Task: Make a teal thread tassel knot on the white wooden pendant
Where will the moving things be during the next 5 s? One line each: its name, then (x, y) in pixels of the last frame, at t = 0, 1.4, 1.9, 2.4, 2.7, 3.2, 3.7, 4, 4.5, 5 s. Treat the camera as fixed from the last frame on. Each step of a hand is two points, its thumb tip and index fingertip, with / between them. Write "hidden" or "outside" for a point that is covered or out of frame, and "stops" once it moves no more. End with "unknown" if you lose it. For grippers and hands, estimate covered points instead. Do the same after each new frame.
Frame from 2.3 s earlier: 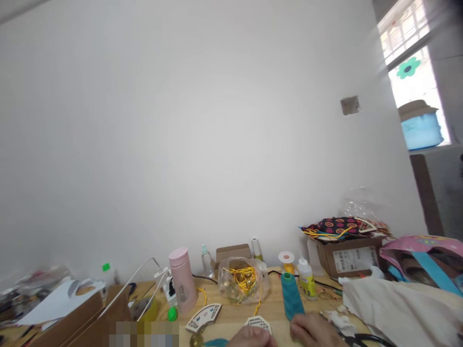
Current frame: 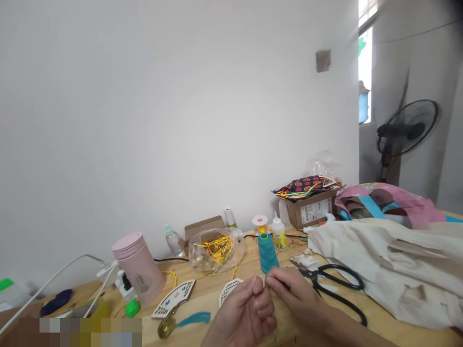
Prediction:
left hand: (257, 277)/(257, 293) (235, 266)/(241, 251) (274, 331)/(272, 278) (241, 268)/(237, 246) (231, 262)/(224, 245) (249, 264)/(249, 250) (226, 264)/(235, 247) (220, 265)/(234, 245) (221, 264)/(239, 246) (204, 267)/(219, 252)
right hand: (267, 278)/(270, 296) (273, 321)/(269, 324) (263, 305)/(267, 313) unknown

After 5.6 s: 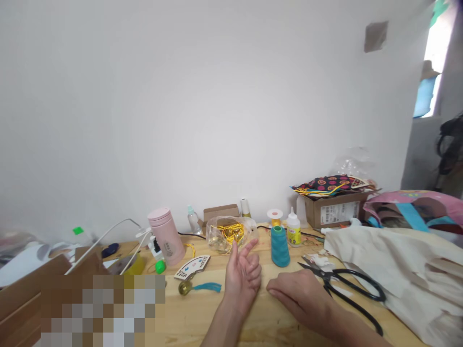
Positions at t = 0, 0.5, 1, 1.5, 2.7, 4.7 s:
left hand: (236, 240)/(257, 240) (243, 242)/(264, 245) (268, 257)/(284, 276) (269, 261)/(275, 296) (238, 247)/(251, 252) (231, 248)/(242, 246)
right hand: (274, 287)/(271, 295) (275, 285)/(271, 292) (273, 286)/(268, 291) (273, 285)/(273, 293) (269, 299)/(271, 307) (267, 303)/(271, 305)

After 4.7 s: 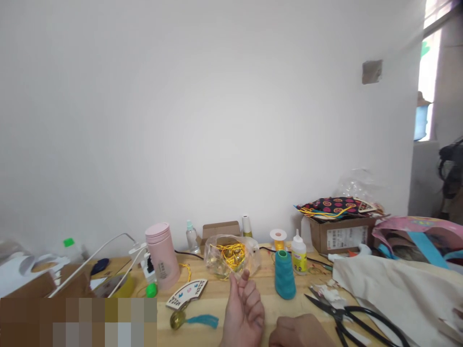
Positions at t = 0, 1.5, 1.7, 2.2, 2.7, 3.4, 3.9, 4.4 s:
teal thread strand: hidden hidden (253, 314) (251, 309) (258, 316) (256, 315) (233, 306) hidden
left hand: (233, 274)/(245, 273) (240, 268)/(268, 276) (233, 269)/(255, 258) (229, 272)/(250, 259) (249, 272)/(260, 262) (241, 271)/(256, 261) (222, 272)/(235, 265) (247, 270)/(269, 283)
right hand: outside (275, 321)/(271, 322) (279, 308)/(274, 303) (278, 337)/(270, 346) (275, 333)/(273, 336) (280, 340)/(274, 342) (276, 329)/(270, 332) (270, 338)/outside

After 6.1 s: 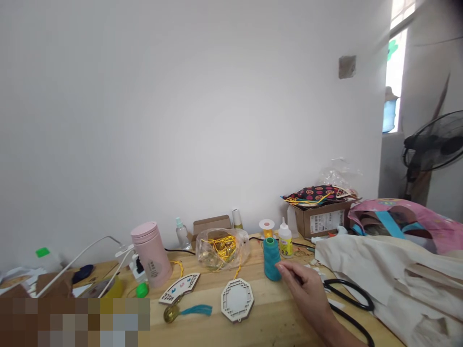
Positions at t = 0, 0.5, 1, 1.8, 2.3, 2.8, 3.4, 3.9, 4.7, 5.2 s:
teal thread strand: hidden (255, 304) (257, 309) hidden hidden hidden hidden hidden (267, 328) hidden
right hand: (278, 266)/(273, 272) (271, 282)/(258, 276) (274, 287)/(273, 303) (267, 291)/(273, 304) (262, 313)/(264, 326) (264, 325)/(263, 335) (265, 314)/(264, 317) (268, 312)/(274, 318) (268, 310)/(271, 311) (268, 317)/(269, 314)

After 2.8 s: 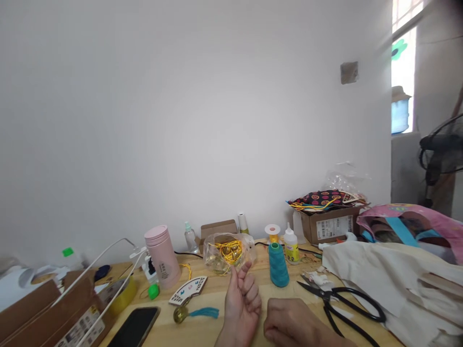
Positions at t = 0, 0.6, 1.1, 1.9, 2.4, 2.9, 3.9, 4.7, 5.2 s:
teal thread strand: hidden hidden hidden (271, 331) hidden hidden hidden (253, 312) (256, 317)
left hand: (235, 264)/(248, 263) (254, 267)/(271, 275) (249, 264)/(271, 282) (263, 279)/(304, 311) outside/(328, 343) (280, 317)/(313, 329) (272, 316)/outside (237, 264)/(262, 249) (257, 273)/(281, 273)
right hand: (269, 330)/(269, 340) (270, 318)/(269, 321) (273, 316)/(279, 322) (272, 314)/(276, 316) (273, 321)/(274, 318) (274, 321)/(271, 326) (279, 281)/(280, 285) (278, 294)/(268, 268) (302, 257)/(301, 273)

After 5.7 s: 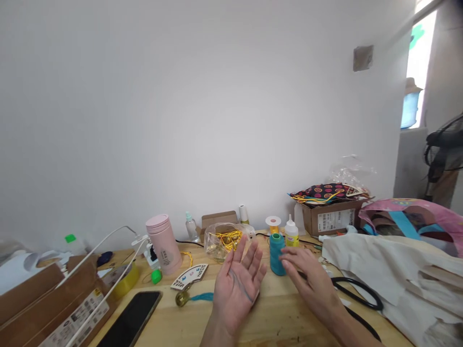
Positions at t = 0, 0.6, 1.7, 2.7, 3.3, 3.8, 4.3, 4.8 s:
teal thread strand: (243, 288) (247, 286) (247, 287) (243, 299) (231, 278) (261, 319) (258, 311) (258, 314)
left hand: (231, 250)/(245, 235) (233, 250)/(248, 234) (233, 253)/(245, 236) (237, 256)/(256, 248) (203, 251)/(230, 230) (244, 255)/(283, 265) (248, 260)/(297, 306) (245, 263)/(305, 318)
right hand: (285, 263)/(282, 267) (267, 298)/(266, 299) (264, 296)/(267, 304) unknown

